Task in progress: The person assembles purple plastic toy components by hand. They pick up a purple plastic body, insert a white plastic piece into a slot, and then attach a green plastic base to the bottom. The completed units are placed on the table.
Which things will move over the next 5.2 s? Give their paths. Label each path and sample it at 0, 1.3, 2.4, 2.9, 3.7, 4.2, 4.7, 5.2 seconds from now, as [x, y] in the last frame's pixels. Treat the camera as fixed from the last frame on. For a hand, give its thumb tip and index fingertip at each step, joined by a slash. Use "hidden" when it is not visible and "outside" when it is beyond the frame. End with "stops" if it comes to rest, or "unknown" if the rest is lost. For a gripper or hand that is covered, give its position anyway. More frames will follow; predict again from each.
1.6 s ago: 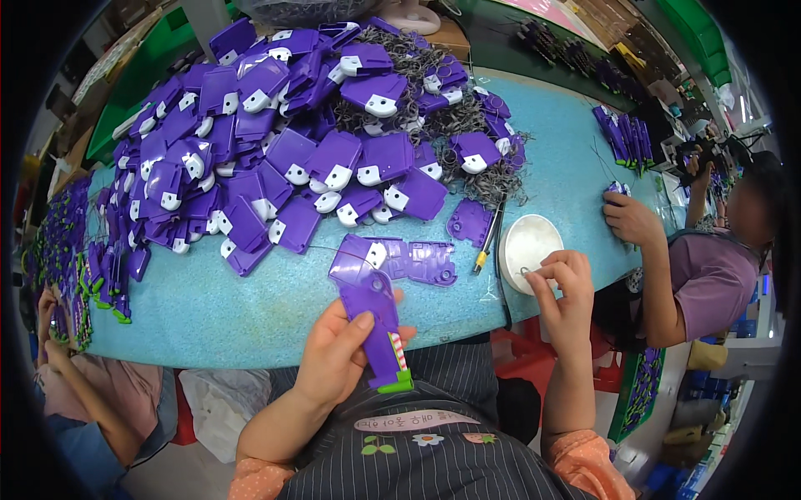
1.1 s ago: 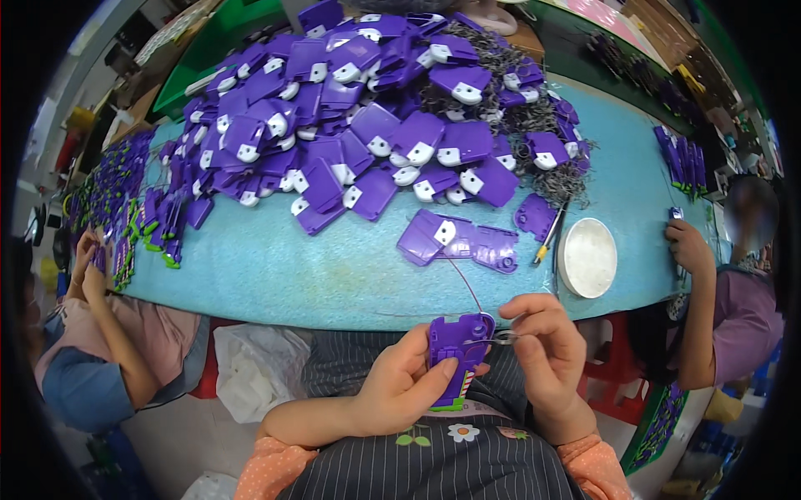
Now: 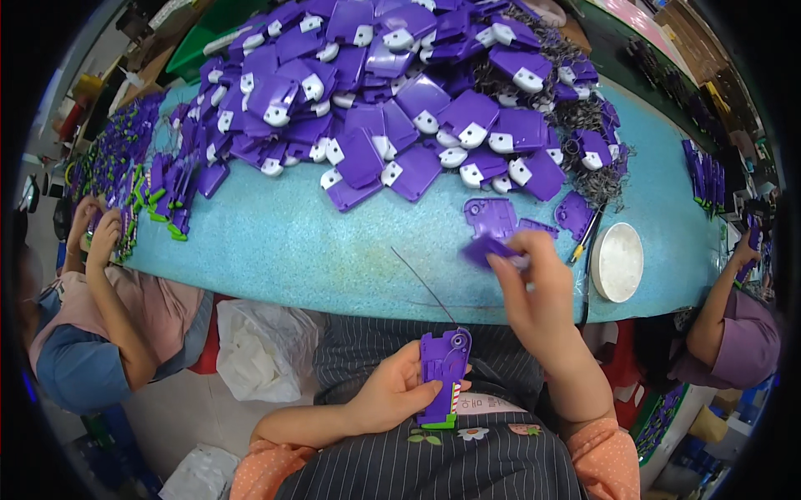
purple toy wing with green tip: [442, 377] [470, 387] [463, 352] [605, 313] [659, 257] stops
purple cover with white corner: [493, 252] [484, 357] [451, 332] [619, 297] [660, 236] stops
purple cover with white corner: [411, 172] [411, 172] [411, 172] [411, 172] [451, 337] [498, 273] [506, 268] [506, 268]
bunch of purple wings with green tips: [175, 194] [175, 194] [175, 194] [175, 194] [175, 194] [188, 188] [289, 232] [361, 234]
purple toy wing with green tip: hidden hidden hidden hidden hidden hidden [320, 221] [405, 228]
left hand: [442, 385]/[454, 345] [476, 381]/[472, 372] [446, 343]/[447, 325] [446, 276]/[417, 215] [436, 361]/[447, 307] [147, 157]/[150, 167] [229, 192]/[228, 207] [334, 178]/[317, 180]
right hand: [493, 271]/[506, 252] [501, 352]/[493, 336] [475, 368]/[477, 358] [619, 309]/[631, 287] [447, 363]/[466, 296] [490, 307]/[505, 256] [382, 331]/[384, 269] [420, 277]/[423, 259]

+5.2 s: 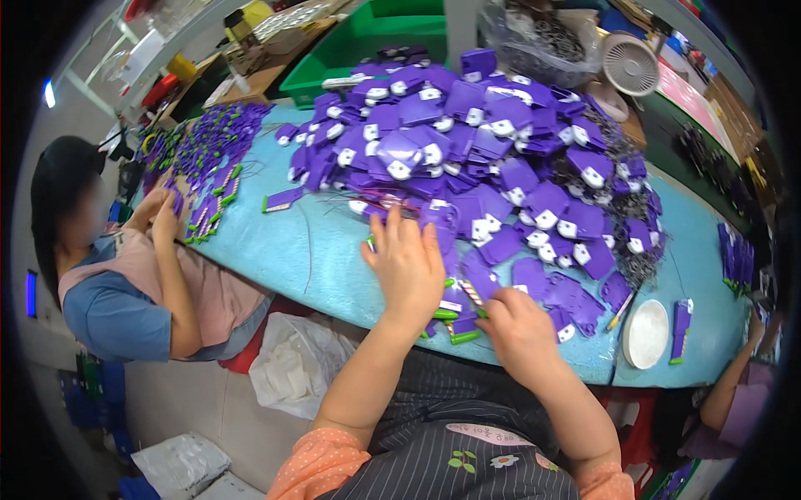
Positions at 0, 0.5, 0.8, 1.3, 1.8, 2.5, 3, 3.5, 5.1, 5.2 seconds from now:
bunch of purple wings with green tips: [441, 281] [421, 271] stops
purple toy wing with green tip: [481, 282] [538, 342] [544, 323] [617, 329] [509, 362] [513, 373] [520, 380] [513, 412] [506, 368] [508, 370]
purple toy wing with green tip: hidden [487, 320] [464, 349] [509, 318] [460, 316] stops
left hand: [432, 230]/[415, 228] [481, 323]/[503, 310] [458, 349]/[462, 344] [502, 318]/[499, 306] [512, 341]/[524, 333] [513, 372]/[525, 350] [514, 392]/[527, 367] [513, 418]/[530, 394] [504, 363]/[517, 349] [508, 364]/[520, 350]
right hand: [485, 325]/[491, 310] [576, 361]/[559, 350] [577, 325]/[560, 325] [664, 345]/[639, 335] [575, 365]/[557, 349] [564, 376]/[572, 355] [552, 375]/[562, 358] [595, 322]/[602, 309] [671, 191]/[673, 195] [664, 195]/[668, 200]

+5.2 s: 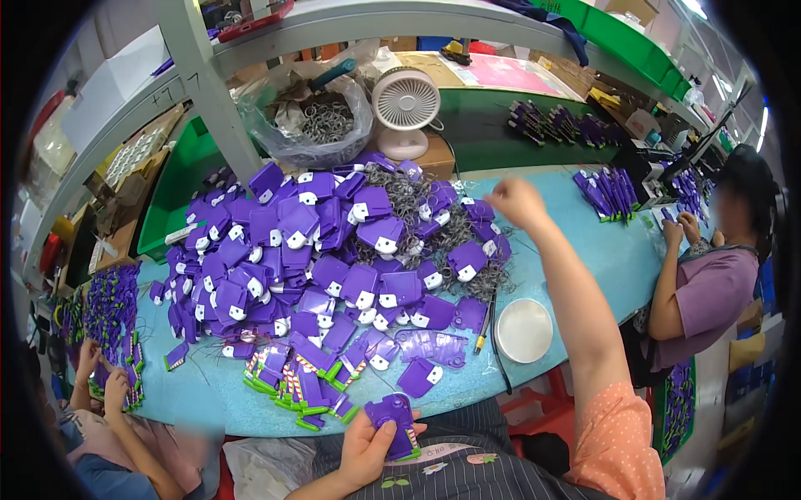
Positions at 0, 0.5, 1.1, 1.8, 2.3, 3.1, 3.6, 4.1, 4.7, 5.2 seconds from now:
purple cover with white corner: [421, 377] [421, 377] [421, 377] [421, 377] [421, 377] [421, 377] [421, 377] [421, 377] [421, 377] [433, 430]
purple toy wing with green tip: [396, 427] [400, 425] [368, 435] [378, 425] [400, 428] [430, 417] [435, 421] [428, 425] [406, 442] [430, 460]
tangled clump of metal springs: hidden hidden [457, 233] [346, 299] stops
small metal spring: hidden hidden hidden hidden hidden [463, 407] [554, 345] [450, 411] [412, 427] hidden
left hand: [391, 424]/[399, 408] [393, 423]/[399, 405] [362, 430]/[371, 412] [374, 421]/[379, 403] [393, 425]/[400, 405] [429, 419]/[436, 400] [433, 422]/[443, 400] [426, 431]/[437, 404] [402, 448]/[417, 424] [434, 457]/[439, 423]
right hand: [489, 197]/[496, 197] [446, 331]/[456, 326] [457, 236]/[462, 204] [511, 235]/[513, 224] [485, 327]/[482, 321] [475, 417]/[474, 408] [560, 351]/[563, 350] [461, 413]/[459, 406] [431, 391]/[439, 366] [447, 429]/[436, 412]

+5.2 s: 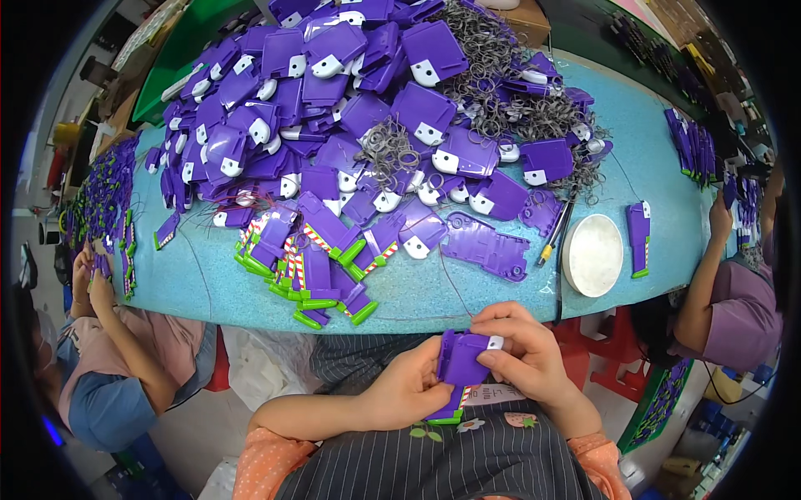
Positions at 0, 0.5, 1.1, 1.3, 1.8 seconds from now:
purple cover with white corner: [469, 357] [472, 347] [469, 358] [424, 314] [448, 321]
purple toy wing with green tip: [451, 390] [456, 380] [459, 361] [452, 333] [467, 341]
left hand: [456, 388]/[472, 344] [463, 364]/[468, 347] [465, 367]/[476, 347] [430, 329]/[431, 307] [452, 336]/[450, 312]
right hand: [484, 358]/[477, 332] [481, 344]/[490, 319] [473, 372]/[489, 347] [470, 373]/[477, 347] [470, 350]/[472, 341]

